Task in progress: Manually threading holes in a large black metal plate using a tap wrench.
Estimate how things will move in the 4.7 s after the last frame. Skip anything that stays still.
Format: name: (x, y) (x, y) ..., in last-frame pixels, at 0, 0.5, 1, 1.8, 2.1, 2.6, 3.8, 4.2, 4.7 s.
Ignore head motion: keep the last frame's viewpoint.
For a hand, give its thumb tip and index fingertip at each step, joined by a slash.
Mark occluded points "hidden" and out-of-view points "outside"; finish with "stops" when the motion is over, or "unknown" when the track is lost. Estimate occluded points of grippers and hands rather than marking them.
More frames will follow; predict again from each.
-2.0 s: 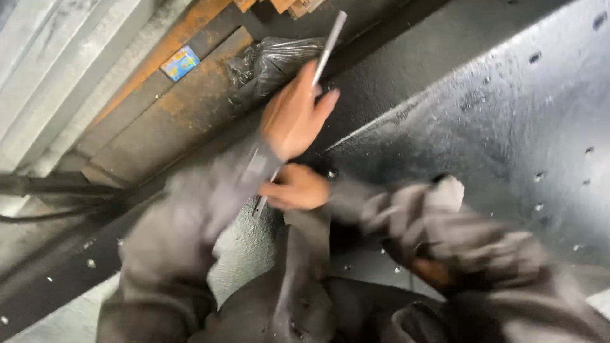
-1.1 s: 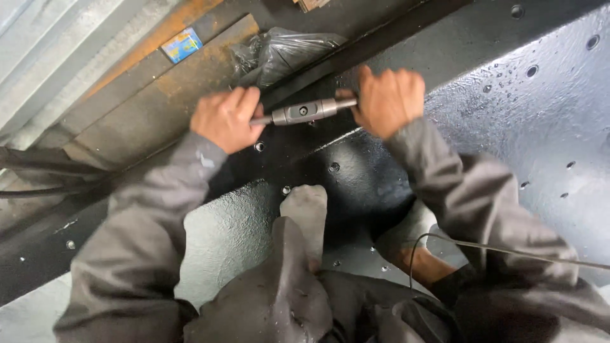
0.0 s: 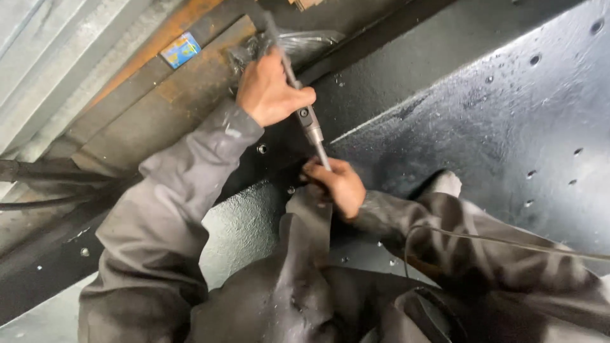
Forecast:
steel tap wrench with tap: (304, 113) (293, 119) (293, 112) (283, 120) (295, 119) (291, 126) (300, 132) (276, 135) (282, 136)
left hand: (312, 91)/(284, 74) (310, 127)/(296, 87) (272, 142)/(258, 140) (270, 71)/(257, 63) (284, 73)/(265, 80) (295, 182)/(268, 160) (377, 36)/(367, 45) (296, 15)/(293, 43) (283, 53)/(276, 62)
right hand: (306, 171)/(306, 179) (268, 191)/(276, 186) (315, 67)/(353, 59) (316, 171)/(326, 168) (329, 173)/(341, 153) (324, 18)/(329, 23) (377, 144)/(370, 125) (378, 147)/(370, 128) (382, 147)/(372, 125)

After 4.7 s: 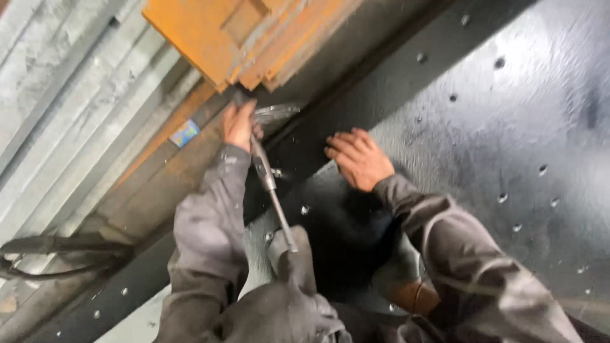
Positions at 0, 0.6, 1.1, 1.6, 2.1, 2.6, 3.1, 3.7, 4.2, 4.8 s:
steel tap wrench with tap: (262, 166) (262, 165) (265, 165) (264, 173) (270, 166) (261, 171) (260, 176) (245, 161) (265, 158) (264, 172)
left hand: (252, 100)/(248, 107) (227, 113)/(225, 109) (220, 173)/(207, 180) (292, 244)/(269, 208) (358, 126)/(350, 108) (248, 109)/(250, 111) (227, 149)/(217, 144) (320, 209)/(322, 195) (269, 174)/(244, 147) (251, 187)/(247, 155)
right hand: (342, 160)/(328, 143) (340, 161)/(325, 145) (341, 163)/(326, 148) (343, 166)/(327, 151) (339, 171)/(330, 158) (340, 170)/(324, 153) (341, 169)/(324, 151) (340, 165)/(325, 150) (341, 158)/(328, 143) (344, 161)/(329, 147)

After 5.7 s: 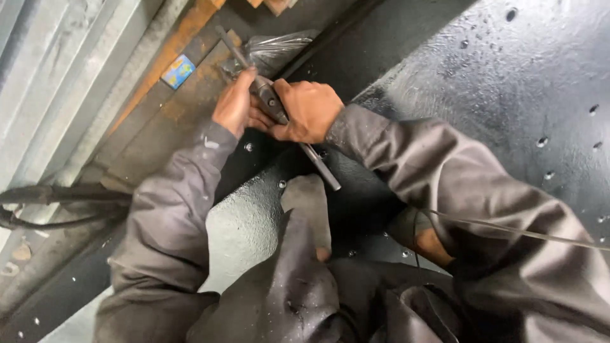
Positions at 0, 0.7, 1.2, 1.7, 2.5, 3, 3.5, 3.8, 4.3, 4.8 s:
steel tap wrench with tap: (272, 102) (280, 102) (280, 94) (280, 102) (284, 96) (276, 103) (279, 97) (282, 96) (280, 97) (286, 103)
left hand: (250, 77)/(267, 91) (289, 111)/(287, 102) (287, 116)/(289, 112) (282, 115)/(287, 105) (289, 116)/(290, 102) (294, 118)/(291, 103) (287, 112)/(277, 89) (291, 115)/(294, 106) (294, 116)/(294, 113) (295, 104)/(293, 93)
right hand: (268, 126)/(278, 88) (277, 101)/(254, 103) (274, 116)/(277, 75) (258, 94)/(266, 55) (268, 112)/(248, 101) (300, 120)/(285, 116) (252, 111)/(277, 74) (281, 120)/(254, 102) (268, 122)/(277, 69) (285, 112)/(278, 107)

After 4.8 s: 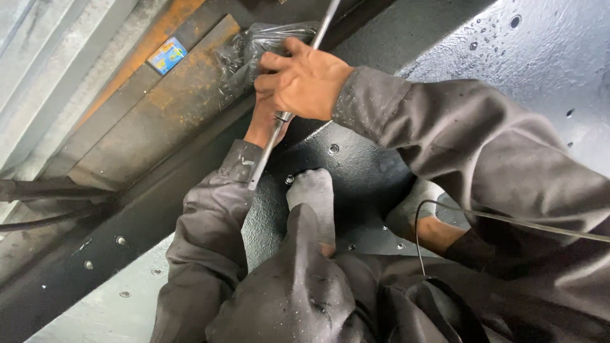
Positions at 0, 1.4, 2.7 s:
steel tap wrench with tap: (293, 96) (355, 52) (448, 65)
left hand: (299, 98)/(298, 86) (360, 92)/(362, 71) (386, 128)/(380, 116)
right hand: (295, 105)/(288, 99) (362, 94)/(350, 43) (441, 90)/(430, 58)

